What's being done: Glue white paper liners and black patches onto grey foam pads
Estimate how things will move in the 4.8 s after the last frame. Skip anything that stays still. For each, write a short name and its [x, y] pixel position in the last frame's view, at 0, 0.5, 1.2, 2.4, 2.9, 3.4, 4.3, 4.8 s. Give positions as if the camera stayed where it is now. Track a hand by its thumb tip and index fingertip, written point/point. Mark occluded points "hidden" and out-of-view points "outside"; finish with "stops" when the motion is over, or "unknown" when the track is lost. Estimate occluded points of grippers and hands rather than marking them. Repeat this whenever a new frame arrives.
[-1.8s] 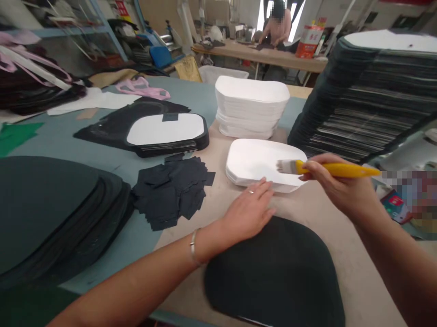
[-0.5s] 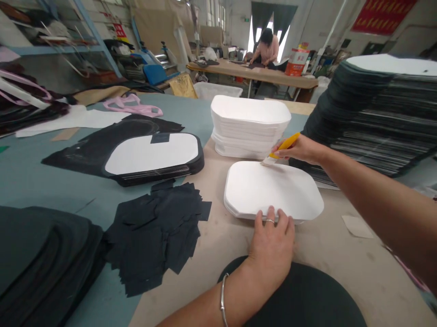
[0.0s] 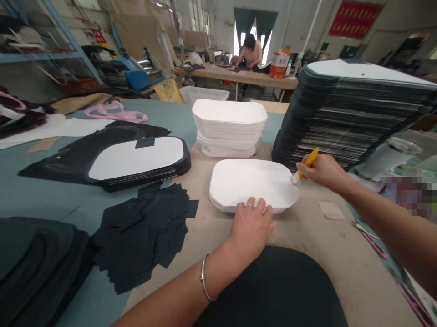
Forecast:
yellow glue brush: [306, 165] [243, 187] [308, 164] [281, 170] [266, 191] [351, 225] outside [375, 322]
white paper liner: [254, 183] [254, 183] [254, 183] [239, 167] [206, 130] [263, 173] [274, 321] [271, 320]
right hand: [299, 166]/[303, 172] [235, 195]/[236, 198] [303, 165]/[303, 168] [261, 184]/[266, 180] [252, 198]/[256, 196] [328, 229]/[342, 221] outside outside

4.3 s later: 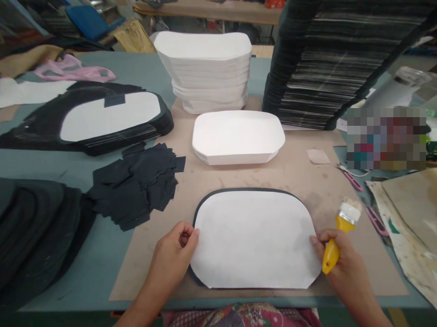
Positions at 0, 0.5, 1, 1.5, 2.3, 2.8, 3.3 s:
yellow glue brush: [340, 233] [334, 231] [332, 227] [331, 227] [334, 228] [328, 216] [276, 206]
white paper liner: [254, 239] [251, 237] [252, 237] [254, 242] [258, 249] [256, 242] [250, 238]
left hand: [200, 230]/[195, 240] [200, 229]/[193, 240] [202, 230]/[193, 236] [204, 230]/[195, 236] [203, 225]/[196, 227] [262, 238]/[259, 209] [261, 235]/[259, 208]
right hand: [312, 240]/[320, 241] [310, 238]/[316, 238] [313, 238]/[318, 238] [317, 241]/[318, 236] [313, 243]/[319, 237] [302, 232]/[304, 229] [265, 218]/[265, 216]

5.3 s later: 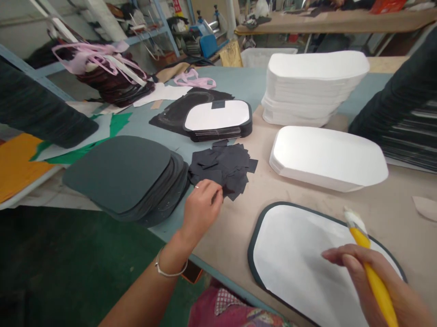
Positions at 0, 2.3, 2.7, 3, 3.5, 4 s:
yellow glue brush: [369, 259] hidden [305, 214] [199, 185] [228, 154] outside
dark grey foam pad: [117, 171] [117, 171] [111, 169] [108, 184] [179, 205] [317, 242]
left hand: [218, 191]/[222, 194] [136, 203]/[136, 194] [129, 197]/[128, 202] [134, 211]/[137, 218] [161, 212]/[180, 212] [239, 204]/[239, 202]

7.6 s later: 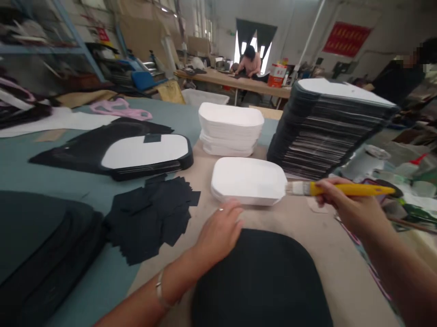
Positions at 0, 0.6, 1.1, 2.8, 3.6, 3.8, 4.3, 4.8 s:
yellow glue brush: [335, 189] [224, 165] [231, 142] hidden [310, 185] [305, 175] [279, 165] [260, 175]
white paper liner: [249, 177] [249, 177] [249, 177] [249, 177] [251, 174] [251, 175] [246, 167] [198, 114]
left hand: [239, 220]/[244, 212] [260, 214]/[258, 198] [259, 211]/[259, 198] [255, 195]/[255, 188] [252, 188]/[254, 183] [258, 183]/[254, 180] [238, 158]/[242, 156] [170, 81]/[187, 57]
right hand: [300, 178]/[297, 181] [216, 168]/[218, 172] [225, 147]/[226, 146] unknown

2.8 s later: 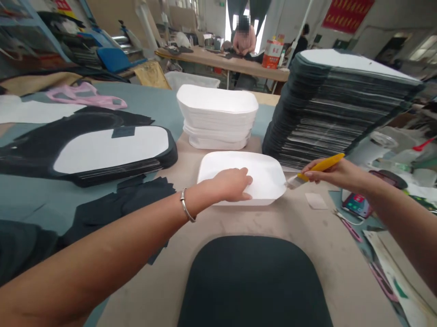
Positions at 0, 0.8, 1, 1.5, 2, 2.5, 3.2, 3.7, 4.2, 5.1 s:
yellow glue brush: hidden [314, 185] [308, 173] [278, 163] [254, 173] [289, 213] [361, 294] [346, 292] [343, 290] [349, 290]
white paper liner: [242, 174] [245, 172] [244, 174] [237, 166] [157, 96] [236, 140] [265, 308] [261, 307] [254, 307] [265, 300]
left hand: [249, 198]/[249, 188] [246, 189]/[247, 182] [252, 184]/[247, 179] [227, 155]/[232, 152] [25, 2]/outside unknown

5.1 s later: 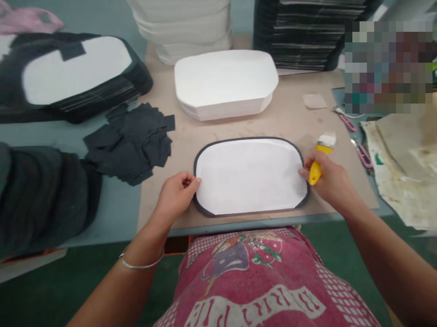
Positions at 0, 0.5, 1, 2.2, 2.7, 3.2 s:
yellow glue brush: [320, 158] [320, 157] [317, 155] hidden hidden [252, 157]
white paper liner: [251, 176] [250, 176] [246, 178] [237, 178] stops
left hand: [201, 181]/[195, 187] [198, 179]/[192, 186] [256, 176]/[253, 153] [231, 174]/[232, 162] [116, 168]/[120, 166] [109, 168]/[120, 170]
right hand: [300, 171]/[305, 167] [299, 172]/[305, 169] [293, 169]/[296, 167] unknown

